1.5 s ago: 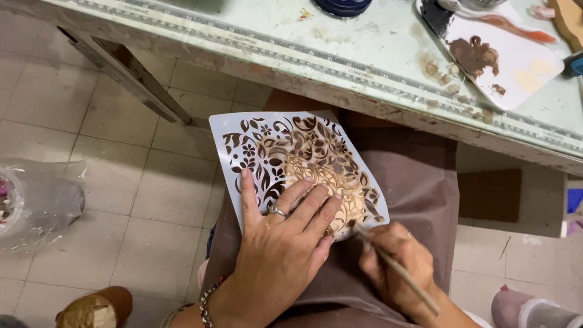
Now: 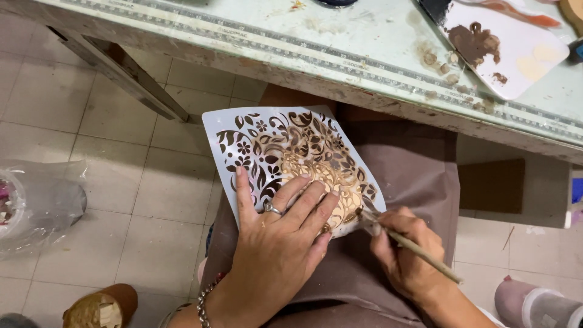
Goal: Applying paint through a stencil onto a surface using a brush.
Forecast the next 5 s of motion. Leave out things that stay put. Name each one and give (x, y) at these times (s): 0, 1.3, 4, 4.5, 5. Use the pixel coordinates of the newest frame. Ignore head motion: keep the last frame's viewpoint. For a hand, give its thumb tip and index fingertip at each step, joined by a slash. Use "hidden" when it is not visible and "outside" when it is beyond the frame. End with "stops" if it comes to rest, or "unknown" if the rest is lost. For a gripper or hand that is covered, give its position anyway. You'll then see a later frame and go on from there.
wooden-handled paintbrush: (410, 246) (420, 255) hidden hidden hidden
right hand: (375, 231)/(385, 223) (387, 235)/(399, 231) unknown

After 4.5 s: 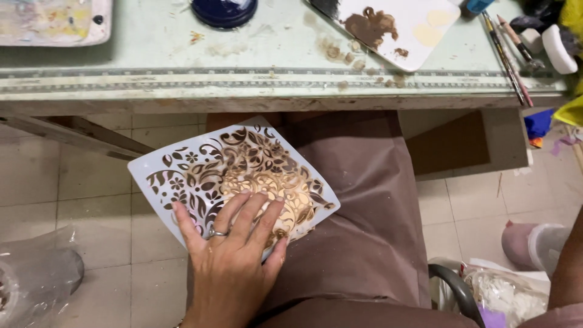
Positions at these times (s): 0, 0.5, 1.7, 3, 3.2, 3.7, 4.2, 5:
floral plastic stencil: (234, 187) (231, 188) (228, 191) stops
wooden-handled paintbrush: hidden hidden (363, 244) (362, 209) (361, 208) (360, 201) (358, 199) (345, 179)
left hand: (284, 234)/(281, 205) (280, 232)/(277, 205) (277, 240)/(269, 203) stops

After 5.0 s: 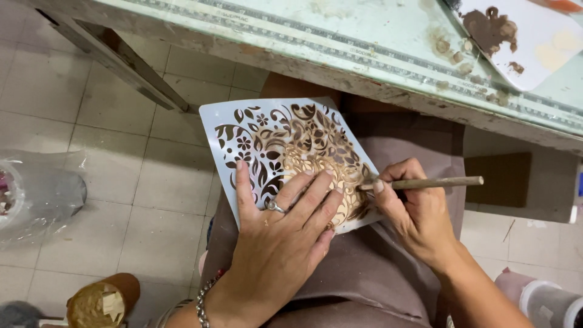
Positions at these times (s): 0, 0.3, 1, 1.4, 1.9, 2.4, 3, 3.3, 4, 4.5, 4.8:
wooden-handled paintbrush: (419, 184) (422, 187) (420, 187) (422, 192) (422, 199) (420, 192) (423, 185) (427, 195) (423, 196) (407, 226) (554, 152)
right hand: (380, 184)/(382, 184) (384, 190)/(387, 194) (379, 187)/(382, 185) (383, 194)/(387, 197) (379, 199)/(382, 199) (378, 192)/(381, 192) (382, 185)/(384, 184) (385, 198)/(388, 199) (382, 199)/(387, 199) (374, 213)/(375, 207) (506, 137)/(498, 145)

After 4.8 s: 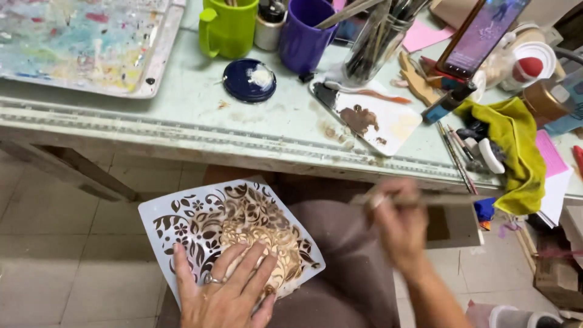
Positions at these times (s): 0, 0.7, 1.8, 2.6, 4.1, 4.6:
wooden-handled paintbrush: (405, 200) (397, 93) (405, 101) (424, 138) (331, 261) (333, 257)
right hand: (376, 194)/(375, 200) (375, 94)/(377, 101) (399, 97)/(397, 98) (408, 137)/(408, 144) (299, 265)/(304, 262) (300, 262)/(303, 259)

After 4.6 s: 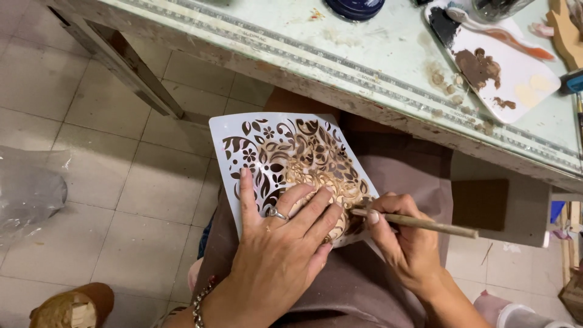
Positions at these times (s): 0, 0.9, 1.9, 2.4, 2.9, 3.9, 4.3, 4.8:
wooden-handled paintbrush: (414, 222) (416, 240) (414, 234) (413, 231) (406, 197) (402, 195) (402, 195) (412, 190)
right hand: (372, 217)/(374, 215) (375, 228)/(376, 222) (377, 224)/(380, 226) (373, 222)/(377, 225) (370, 199)/(371, 206) (365, 196)/(363, 207) (366, 198)/(361, 203) (374, 193)/(374, 202)

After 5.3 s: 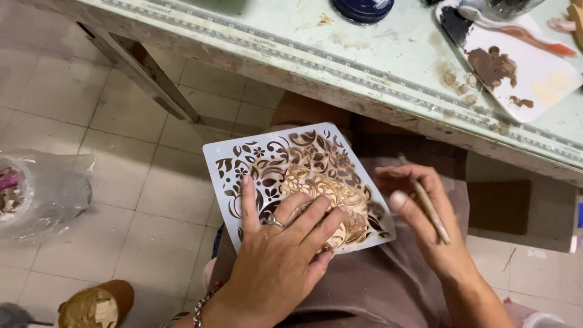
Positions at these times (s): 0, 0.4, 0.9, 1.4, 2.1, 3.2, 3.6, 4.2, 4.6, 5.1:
wooden-handled paintbrush: (424, 200) (395, 210) (389, 209) (467, 247) (373, 289) (384, 291) (379, 292) (381, 291) (375, 295) (378, 296)
left hand: (332, 250)/(344, 211) (330, 254)/(341, 211) (329, 256)/(343, 207) (328, 251)/(339, 201) (323, 251)/(336, 205) (326, 247)/(338, 222) stops
right hand: (399, 203)/(396, 176) (363, 259)/(379, 187) (357, 252)/(378, 193) (449, 227)/(449, 203) (344, 260)/(347, 251) (348, 261)/(354, 251) (347, 264)/(352, 255) (346, 261)/(354, 257) (342, 266)/(350, 264) (345, 264)/(355, 262)

